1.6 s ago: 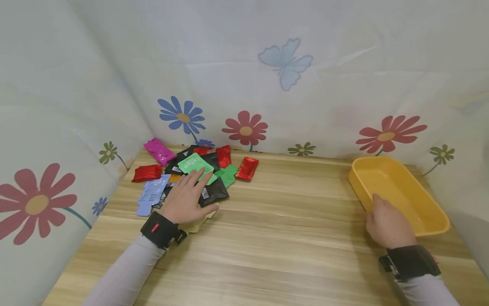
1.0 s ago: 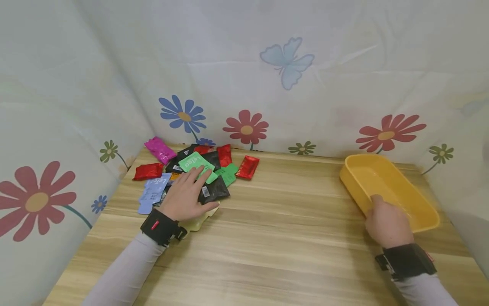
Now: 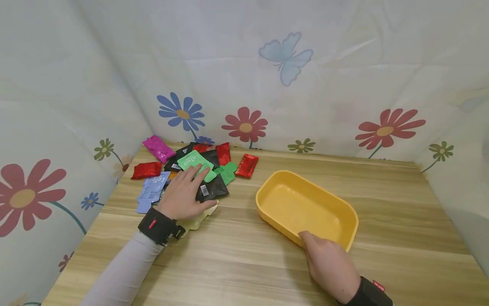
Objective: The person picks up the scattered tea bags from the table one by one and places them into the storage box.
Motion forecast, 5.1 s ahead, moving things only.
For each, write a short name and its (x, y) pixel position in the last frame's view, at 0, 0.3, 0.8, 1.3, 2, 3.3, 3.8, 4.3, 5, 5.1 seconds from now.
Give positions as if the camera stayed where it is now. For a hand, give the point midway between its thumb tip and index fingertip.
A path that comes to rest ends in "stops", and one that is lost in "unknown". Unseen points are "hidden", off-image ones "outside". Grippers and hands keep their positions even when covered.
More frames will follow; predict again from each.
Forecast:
yellow plastic storage box: (307, 211) (303, 212) (302, 217) (302, 220) (288, 243) (271, 237) stops
light blue LeTea packet: (151, 191) (151, 191) (155, 186) (159, 180) (155, 182) (265, 191) (274, 217) stops
light green LeTea packet: (196, 163) (196, 163) (196, 163) (196, 163) (196, 163) (196, 163) (196, 163) (204, 168) stops
left hand: (217, 184) (213, 181) (187, 173) (168, 178) (159, 184) (261, 192) (265, 182) (213, 164) (207, 167) (207, 168)
right hand: (304, 239) (298, 241) (326, 195) (330, 203) (317, 238) (296, 229) stops

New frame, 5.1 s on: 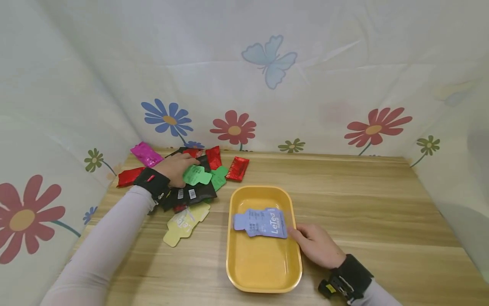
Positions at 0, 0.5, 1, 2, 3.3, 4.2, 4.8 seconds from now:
light green LeTea packet: (196, 175) (221, 177) (261, 195) (259, 214) stops
pale yellow LeTea packet: (186, 224) (186, 224) (189, 222) (195, 218) (200, 223) (261, 228) (263, 241)
left hand: (198, 173) (224, 177) (263, 194) (208, 201) (200, 222) (264, 207) (203, 163)

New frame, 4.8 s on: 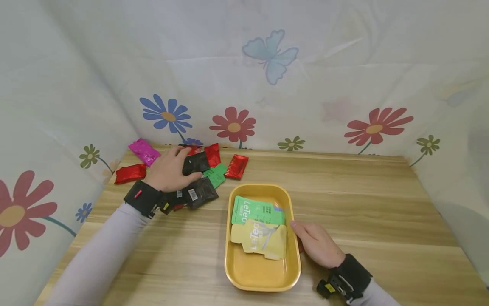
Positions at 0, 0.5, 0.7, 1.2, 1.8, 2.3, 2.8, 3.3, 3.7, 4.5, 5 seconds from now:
magenta foil tea packet: (144, 151) (131, 146) (134, 145) (140, 142) (148, 140) (211, 163) (259, 229) (263, 265) stops
left hand: (202, 161) (169, 145) (161, 145) (158, 152) (156, 145) (217, 164) (266, 231) (259, 208) (236, 174) (223, 173) (223, 175)

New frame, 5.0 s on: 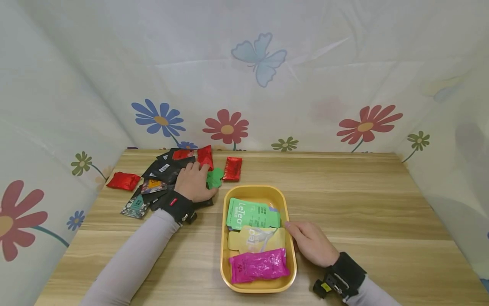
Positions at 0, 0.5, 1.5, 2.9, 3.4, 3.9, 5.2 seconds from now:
darker green LeTea packet: (215, 178) (224, 170) (264, 230) (256, 236) stops
red foil tea packet: (232, 169) (232, 169) (232, 169) (237, 167) (233, 168) (231, 165) (257, 206)
left hand: (218, 177) (230, 170) (274, 219) (247, 169) (239, 166) (234, 163) (242, 165)

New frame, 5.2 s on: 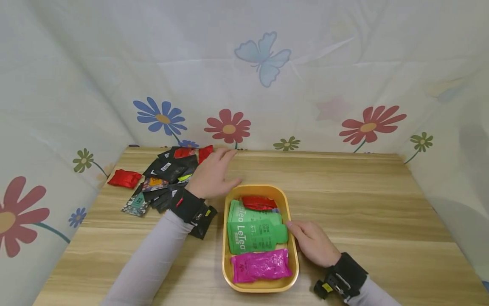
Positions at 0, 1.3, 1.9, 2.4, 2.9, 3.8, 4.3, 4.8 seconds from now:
red foil tea packet: (206, 153) (220, 167) (236, 168) (253, 188) (253, 203) stops
red foil tea packet: (125, 178) (125, 178) (125, 178) (125, 178) (125, 178) (135, 180) (135, 182) (126, 170)
left hand: (243, 164) (224, 168) (239, 166) (259, 185) (231, 163) (133, 162) (136, 170) (136, 175)

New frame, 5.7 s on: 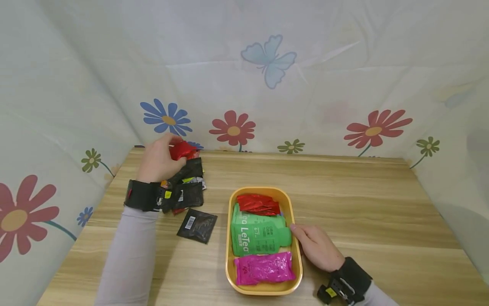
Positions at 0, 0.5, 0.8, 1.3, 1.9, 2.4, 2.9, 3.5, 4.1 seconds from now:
red foil tea packet: (182, 150) (236, 174) (250, 194) (251, 198) stops
black tea sachet with barcode: (197, 225) (197, 225) (197, 225) (197, 225) (197, 225) (200, 227) (202, 225) (249, 252) (253, 265)
left hand: (188, 150) (244, 172) (260, 181) (243, 170) (216, 200) (209, 224) (213, 224) (260, 251) (238, 199)

